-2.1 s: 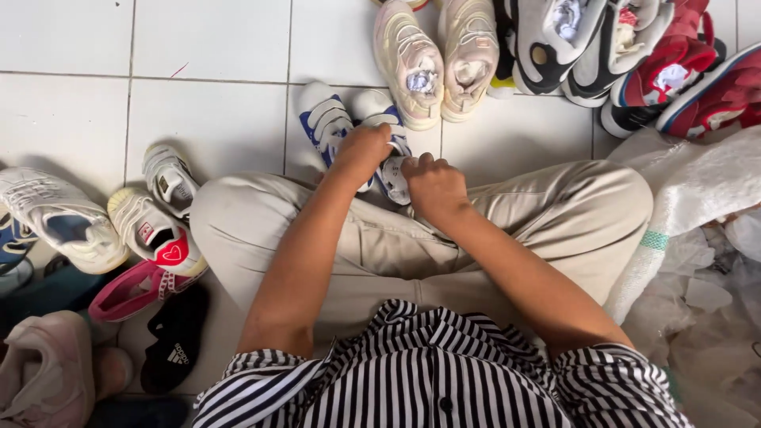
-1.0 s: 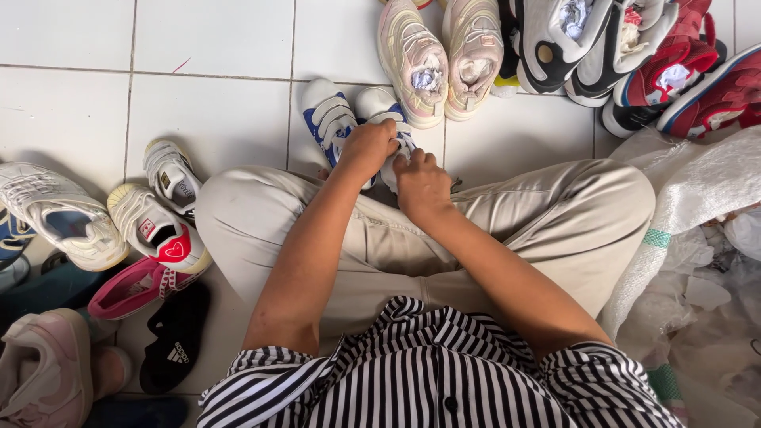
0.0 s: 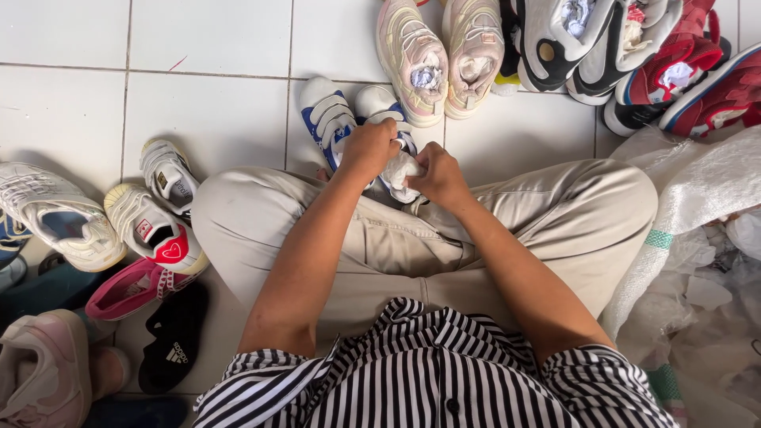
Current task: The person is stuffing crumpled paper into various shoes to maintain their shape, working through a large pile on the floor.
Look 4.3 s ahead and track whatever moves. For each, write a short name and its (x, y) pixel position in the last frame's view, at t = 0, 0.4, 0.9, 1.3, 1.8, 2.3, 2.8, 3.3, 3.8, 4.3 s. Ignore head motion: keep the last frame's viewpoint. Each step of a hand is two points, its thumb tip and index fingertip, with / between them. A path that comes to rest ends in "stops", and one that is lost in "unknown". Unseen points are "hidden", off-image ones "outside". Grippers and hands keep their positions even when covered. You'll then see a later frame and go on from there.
white crumpled paper sheet: hidden hidden hidden hidden hidden hidden outside outside outside (760, 258)
left hand: (394, 142)/(389, 141) (394, 143)/(391, 140) (387, 164)/(384, 134) (399, 172)/(387, 133) (388, 160)/(386, 140) (395, 166)/(384, 138) (430, 162)/(433, 146) (676, 253)/(694, 255) (682, 268)/(704, 266) outside/(733, 210)
right hand: (403, 180)/(419, 164) (403, 164)/(415, 152) (407, 155)/(416, 149) (417, 158)/(420, 148) (401, 157)/(417, 138) (413, 159)/(413, 140) (597, 181)/(599, 165) (661, 255)/(698, 252) (741, 255)/(748, 251) (727, 278)/outside

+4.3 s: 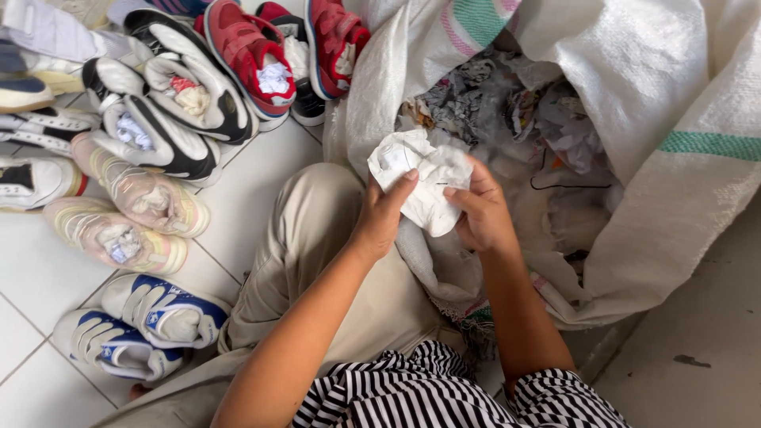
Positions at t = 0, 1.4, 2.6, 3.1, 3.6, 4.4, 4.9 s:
white crumpled paper sheet: (421, 178) (239, 256) (68, 416) (103, 401) (105, 402) (120, 391) (127, 385)
left hand: (416, 171)/(392, 145) (262, 228)/(247, 216) (110, 347)/(99, 356) (122, 348)/(113, 355) (104, 360)/(110, 364) (118, 348)/(111, 347) (117, 359)/(115, 353)
right hand: (444, 190)/(451, 155) (277, 260)/(263, 227) (121, 411)/(113, 377) (157, 383)/(161, 351) (164, 376)/(181, 344) (171, 363)/(170, 345) (158, 355)/(162, 352)

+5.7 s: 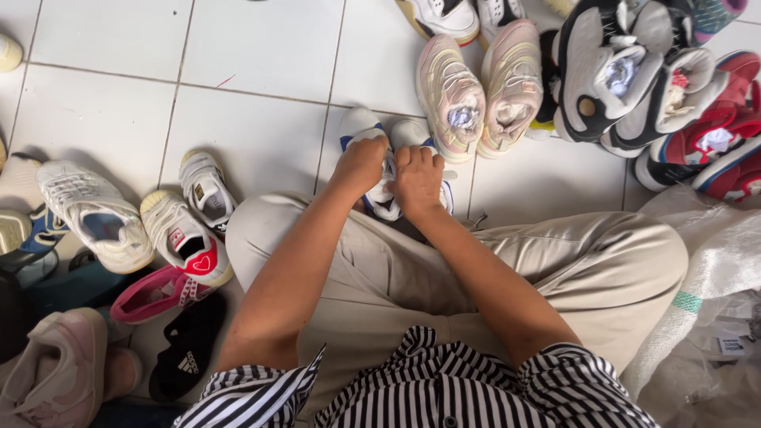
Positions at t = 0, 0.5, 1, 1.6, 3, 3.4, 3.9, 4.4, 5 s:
crumpled printed newspaper wad: hidden hidden hidden hidden hidden (744, 266) (725, 261) outside outside
left hand: (373, 161)/(377, 156) (367, 180)/(377, 153) (366, 176)/(372, 148) (373, 174)/(371, 151) (723, 308)/(730, 270) (720, 269)/(715, 235) (715, 271)/(712, 238) outside outside/(750, 261)
right hand: (392, 189)/(400, 159) (380, 203)/(393, 161) (385, 216)/(390, 187) (549, 250)/(545, 220) (746, 257)/outside (709, 312)/(720, 309) (703, 264)/(728, 253) (746, 330)/outside outside

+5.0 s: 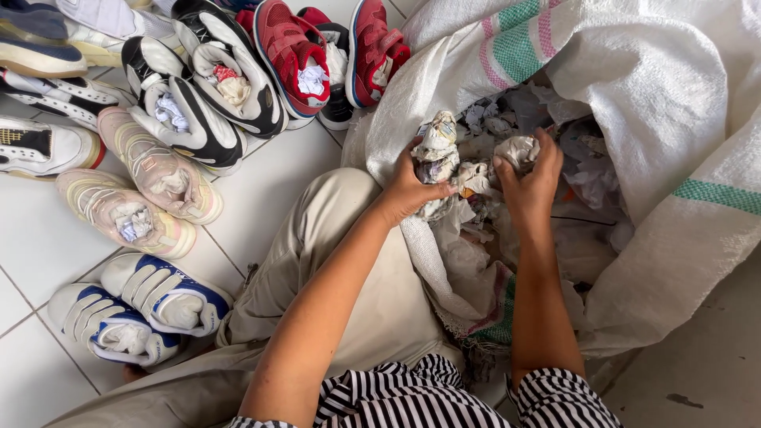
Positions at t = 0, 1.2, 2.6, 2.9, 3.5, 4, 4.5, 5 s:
white and blue velcro sneaker: (112, 326) (112, 326) (112, 326) (112, 326) (103, 331) (95, 333) (97, 332) (80, 336)
crumpled printed newspaper wad: (436, 155) hidden (388, 213) (232, 305) (113, 360) (123, 358) (145, 357) hidden
left hand: (458, 190)/(422, 139) (179, 330)/(176, 296) (402, 217)/(374, 176) (231, 299)/(233, 285) (118, 345)/(113, 342) (119, 363)/(113, 354) (121, 355)/(120, 348) (145, 353)/(144, 361)
right hand: (501, 156)/(543, 130) (389, 154)/(402, 143) (397, 241)/(392, 229) (232, 337)/(205, 292) (137, 347)/(126, 348) (150, 358)/(136, 346) (152, 330)/(153, 326) (156, 344)/(142, 346)

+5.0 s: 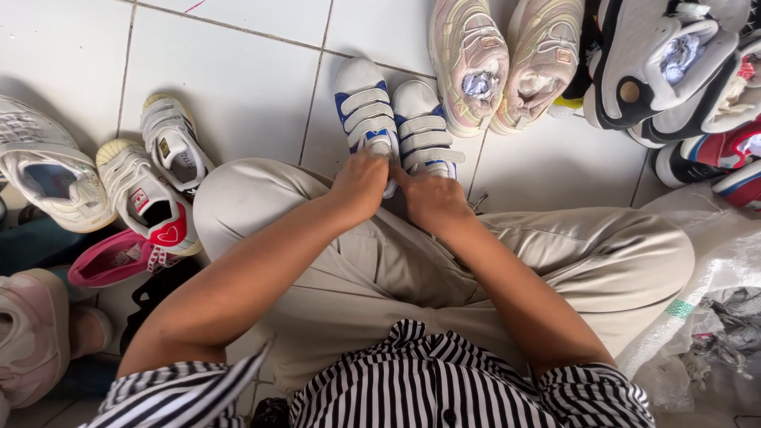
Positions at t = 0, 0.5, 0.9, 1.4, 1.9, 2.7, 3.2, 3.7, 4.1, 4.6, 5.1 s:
white and blue velcro sneaker: (367, 119) (367, 118) (367, 125) (367, 123) (352, 111) (372, 118) stops
small white paper wad: hidden hidden hidden hidden hidden hidden outside outside outside (412, 155) (399, 155)
left hand: (378, 176)/(371, 180) (380, 189)/(370, 196) (387, 197)/(380, 180) (390, 196)/(389, 164) (378, 179)/(377, 154) (418, 172)/(426, 160) (471, 203)/(485, 195) (440, 202)/(452, 193) (450, 195)/(457, 183) (405, 157)/(402, 131) (374, 160)/(377, 145)
right hand: (416, 190)/(396, 175) (397, 192)/(395, 173) (411, 141)/(406, 139) (405, 150)/(400, 147) (406, 147)/(410, 151) outside outside outside outside (407, 161)/(412, 139) (398, 172)/(393, 159)

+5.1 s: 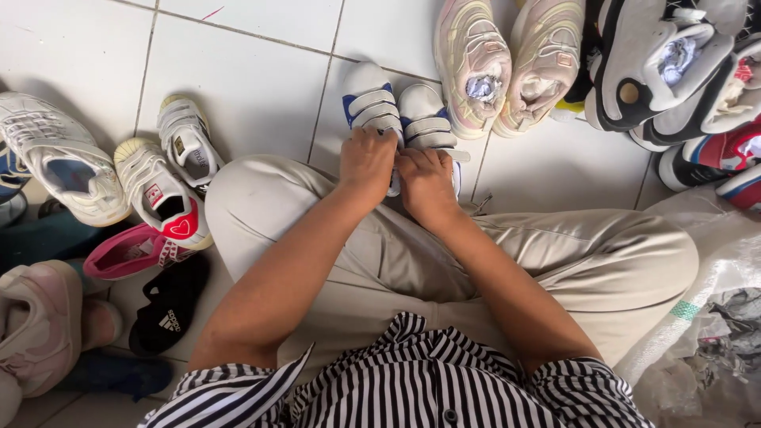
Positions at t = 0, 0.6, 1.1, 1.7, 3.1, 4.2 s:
white and blue velcro sneaker: (428, 133) (428, 133) (428, 133) (428, 133) (414, 102) (636, 2)
white and blue velcro sneaker: (372, 119) (374, 123) (372, 121) (372, 120) (359, 90) outside
crumpled off-white paper wad: (412, 157) (412, 157) (412, 157) (412, 157) (412, 157) (606, 11)
small white paper wad: (403, 155) (390, 156) (389, 157) (386, 149) (365, 110) (548, 1)
left hand: (379, 161)/(382, 146) (385, 187)/(383, 171) (385, 184)/(372, 173) (383, 183)/(381, 175) (386, 148)/(357, 113) (554, 58)/outside
right hand: (402, 172)/(397, 159) (393, 179)/(394, 176) (399, 184)/(394, 178) (401, 187)/(393, 171) (401, 167)/(418, 149) (582, 75)/(616, 35)

